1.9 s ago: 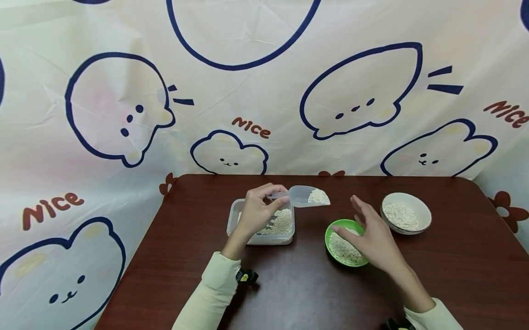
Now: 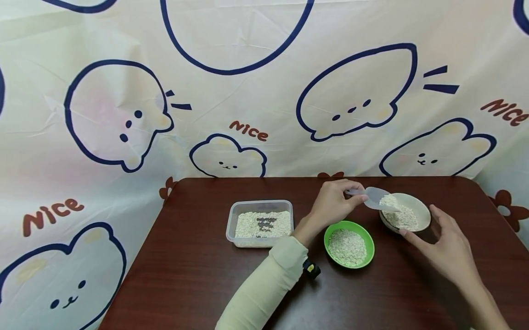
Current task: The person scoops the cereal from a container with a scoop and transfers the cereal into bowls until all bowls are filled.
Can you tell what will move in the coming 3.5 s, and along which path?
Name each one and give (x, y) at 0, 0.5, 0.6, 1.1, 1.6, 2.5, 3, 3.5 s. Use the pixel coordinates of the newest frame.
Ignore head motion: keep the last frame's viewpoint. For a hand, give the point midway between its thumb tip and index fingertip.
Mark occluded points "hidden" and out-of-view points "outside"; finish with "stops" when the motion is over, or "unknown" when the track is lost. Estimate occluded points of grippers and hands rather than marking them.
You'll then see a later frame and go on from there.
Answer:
translucent plastic scoop: (377, 199) (384, 202) (385, 202) (388, 201) (389, 197) (376, 197) (344, 194) (311, 196)
left hand: (361, 196) (373, 197) (375, 198) (381, 196) (380, 192) (362, 194) (330, 193) (294, 198)
right hand: (412, 216) (412, 219) (412, 219) (411, 219) (411, 220) (414, 216) (408, 215) (393, 220)

